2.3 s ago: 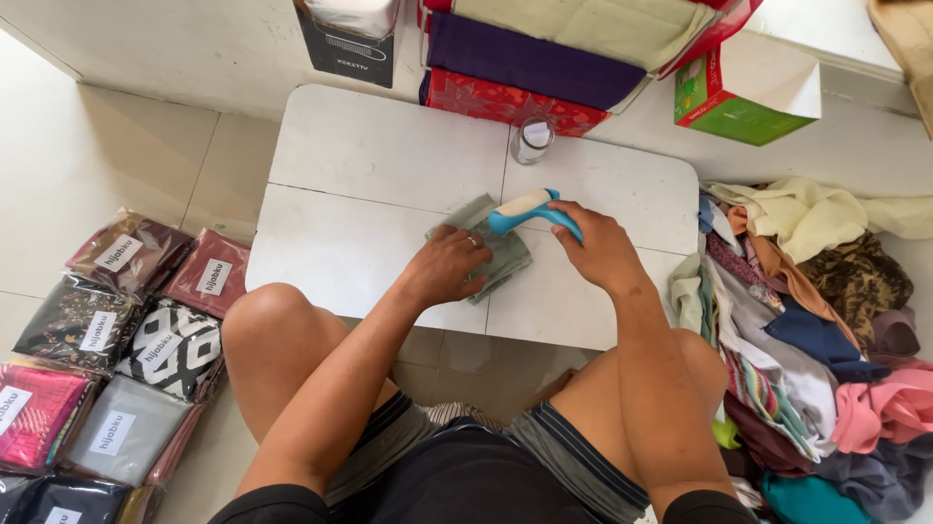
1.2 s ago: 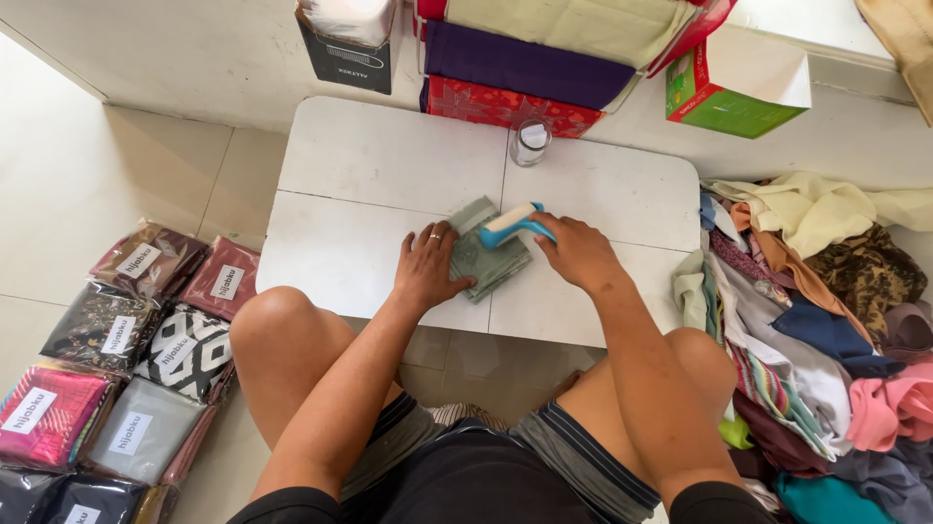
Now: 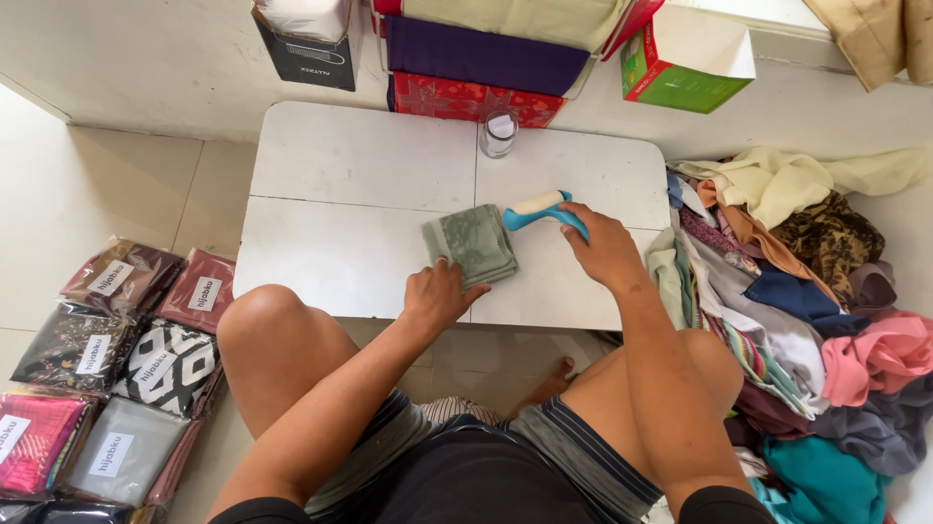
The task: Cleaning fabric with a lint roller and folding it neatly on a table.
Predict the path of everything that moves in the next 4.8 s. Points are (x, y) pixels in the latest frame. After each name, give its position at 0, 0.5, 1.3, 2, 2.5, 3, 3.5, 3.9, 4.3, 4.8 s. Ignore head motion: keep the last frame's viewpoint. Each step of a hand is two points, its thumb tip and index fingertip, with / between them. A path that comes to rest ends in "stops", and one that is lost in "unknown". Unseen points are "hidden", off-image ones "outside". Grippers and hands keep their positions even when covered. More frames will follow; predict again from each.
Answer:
blue lint roller: (542, 211) (482, 215) (555, 233) (497, 211) (584, 250) (718, 82) (739, 86) stops
folded green patterned fabric: (471, 246) (477, 257) (474, 259) (486, 258) (496, 260) (498, 255) (496, 263) stops
left hand: (484, 288)/(450, 277) (468, 296)/(444, 243) (433, 283)/(446, 250) (475, 280)/(460, 235) (477, 288)/(469, 237) (496, 304)/(514, 272) (388, 21)/outside outside outside outside
right hand: (569, 230)/(562, 209) (506, 236)/(501, 218) (584, 251)/(576, 232) (519, 237)/(512, 216) (623, 271)/(608, 244) (741, 106)/(773, 57) (515, 255)/(504, 220) (501, 236)/(492, 201) (501, 233)/(490, 197) (515, 222)/(505, 187)

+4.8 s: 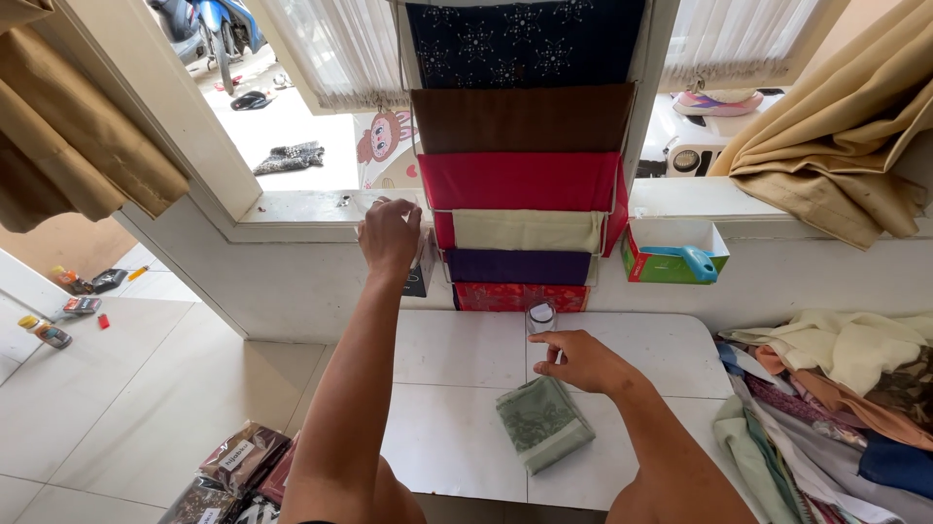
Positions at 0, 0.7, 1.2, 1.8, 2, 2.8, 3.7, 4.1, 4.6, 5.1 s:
folded green patterned fabric: (544, 424) (544, 424) (544, 424) (544, 424) (544, 424) (544, 424) (586, 371) (553, 366) (529, 368) (523, 386)
clear plastic bag: hidden (478, 362) (477, 357) (472, 368) (463, 373) (455, 388) (439, 390) stops
left hand: (413, 211)/(414, 213) (460, 328)/(462, 330) (455, 347)/(457, 351) (454, 367)/(457, 362) (446, 374)/(444, 359) (463, 418)/(464, 396) (475, 426)/(487, 391) (537, 373)/(543, 364) (518, 371)/(523, 361) (501, 326)/(526, 356)
right hand: (539, 366)/(531, 342) (586, 317)/(522, 288) (545, 347)/(541, 333) (506, 358)/(505, 336) (507, 359)/(507, 346) (550, 388)/(575, 375) (614, 370)/(611, 354) (592, 369)/(583, 351) (570, 367)/(560, 346) (552, 394)/(544, 369)

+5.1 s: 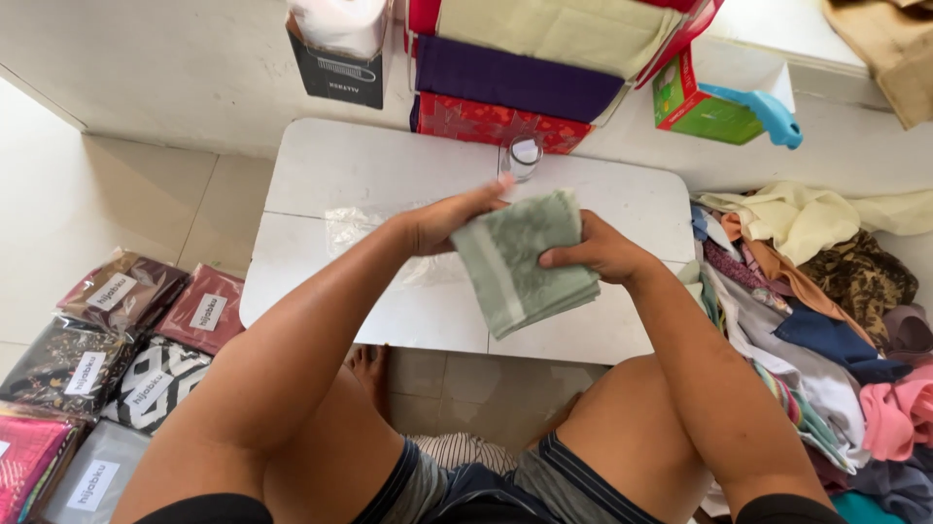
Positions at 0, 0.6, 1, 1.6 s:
folded green patterned fabric: (525, 262) (529, 237) (540, 247) (519, 236)
left hand: (498, 176)/(519, 216) (497, 227)/(497, 206) (504, 235)/(514, 214) (484, 221)/(505, 209)
right hand: (545, 265)/(535, 232) (555, 242)/(551, 209) (571, 243)/(569, 218) (515, 296)/(534, 209)

